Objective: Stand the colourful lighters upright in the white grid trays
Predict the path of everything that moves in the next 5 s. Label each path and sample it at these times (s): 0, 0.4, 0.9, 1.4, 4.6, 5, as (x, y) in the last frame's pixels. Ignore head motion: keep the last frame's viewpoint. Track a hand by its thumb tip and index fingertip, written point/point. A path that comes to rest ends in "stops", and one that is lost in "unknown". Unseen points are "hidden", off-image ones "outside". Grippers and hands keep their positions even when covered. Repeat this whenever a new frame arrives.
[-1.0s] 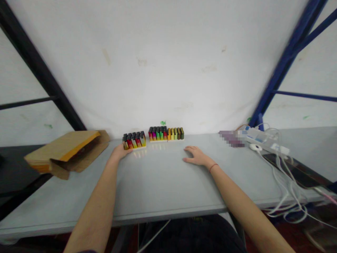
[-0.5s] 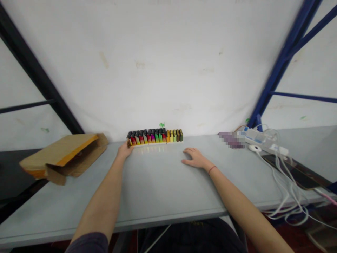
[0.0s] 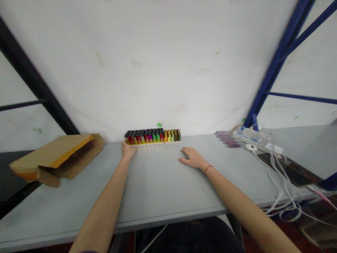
white grid tray: (135, 139) (135, 139) (135, 139) (135, 139) hidden (139, 155)
left hand: (136, 146)/(124, 139) (176, 158)/(177, 152) stops

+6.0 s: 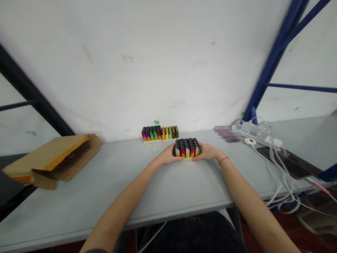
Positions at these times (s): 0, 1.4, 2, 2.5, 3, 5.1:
white grid tray: (187, 150) (193, 148) (197, 148) (199, 141) (196, 137) (195, 141)
left hand: (184, 160)/(182, 144) (190, 160)/(185, 139) (193, 159)/(189, 140) (195, 145)/(193, 139) (193, 138)/(190, 135) unknown
right hand: (194, 161)/(190, 145) (199, 159)/(195, 145) (203, 158)/(199, 144) (203, 146)/(200, 140) (202, 138)/(199, 140) (199, 133)/(197, 138)

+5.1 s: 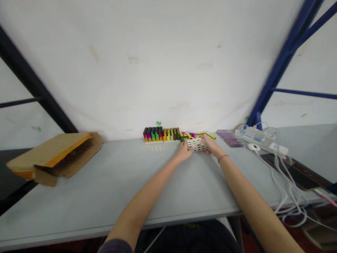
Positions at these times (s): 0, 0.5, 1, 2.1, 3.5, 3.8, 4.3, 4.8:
white grid tray: (196, 144) (201, 146) hidden (206, 153) (159, 151) (146, 151) (132, 146) (130, 146)
batch of colourful lighters: (196, 136) (196, 136) (196, 136) (196, 139) (197, 142) stops

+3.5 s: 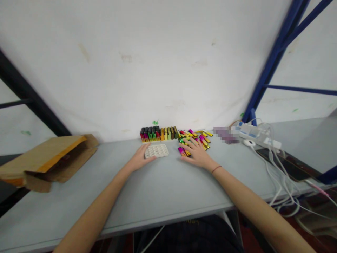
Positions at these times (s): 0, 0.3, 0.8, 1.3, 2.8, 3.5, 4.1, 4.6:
white grid tray: (157, 151) (143, 151) (129, 147) (127, 148) (153, 139) (150, 140) stops
white grid tray with rainbow lighters: (151, 134) (151, 134) (151, 134) (150, 136) (159, 157) (161, 157) (168, 156) (169, 156)
left hand: (156, 156)/(152, 144) (141, 157)/(139, 150) (123, 153)/(124, 148) (121, 153)/(122, 149) (150, 142)/(152, 141) (152, 156)/(158, 146) (167, 166)/(164, 149) (168, 166)/(164, 150)
right hand: (182, 157)/(180, 145) (182, 155)/(179, 151) (165, 147)/(163, 138) (154, 140)/(153, 136) (169, 167)/(171, 146) (166, 170)/(168, 150) (169, 161)/(173, 147) (170, 157)/(174, 145)

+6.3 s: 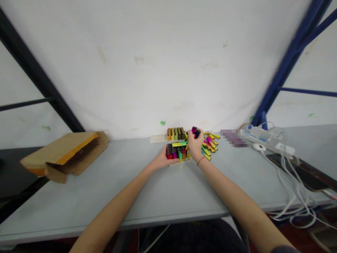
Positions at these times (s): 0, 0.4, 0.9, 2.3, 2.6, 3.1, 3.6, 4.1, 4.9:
handful of colourful lighters: (195, 134) (204, 135) (206, 137) hidden hidden hidden hidden hidden hidden
green and yellow lighters: (180, 144) (180, 144) (184, 143) (196, 142) (196, 140) (194, 140) hidden hidden hidden
handful of colourful lighters: hidden hidden hidden hidden hidden hidden hidden (187, 147) (194, 140)
left hand: (179, 161)/(173, 146) (179, 161)/(172, 143) (179, 147)/(180, 144) (210, 150)/(204, 144) (210, 151)/(205, 143) (213, 152)/(208, 143) (183, 150)/(177, 133) (178, 160)/(172, 140) (179, 160)/(175, 145)
right hand: (190, 131)/(193, 131) (206, 128)/(206, 130) (201, 134)/(206, 134) (208, 143)/(206, 142) (208, 143)/(207, 140) (209, 140)/(206, 141) (186, 154)/(185, 137) (182, 148)/(181, 145) (189, 136)/(191, 137)

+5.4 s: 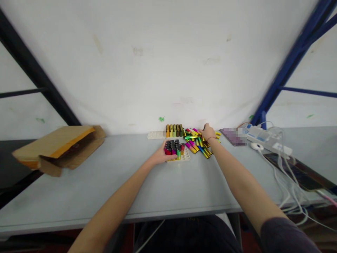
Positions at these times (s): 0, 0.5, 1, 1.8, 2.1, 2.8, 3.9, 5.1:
red lighter: (183, 149) (183, 149) (183, 149) (207, 132) hidden hidden hidden hidden
right hand: (200, 130)/(204, 127) (201, 131)/(205, 132) (186, 143)/(185, 139) (201, 133)/(203, 132) (177, 160)/(174, 143) (178, 153)/(175, 142) (178, 145)/(176, 139) (179, 141)/(176, 137)

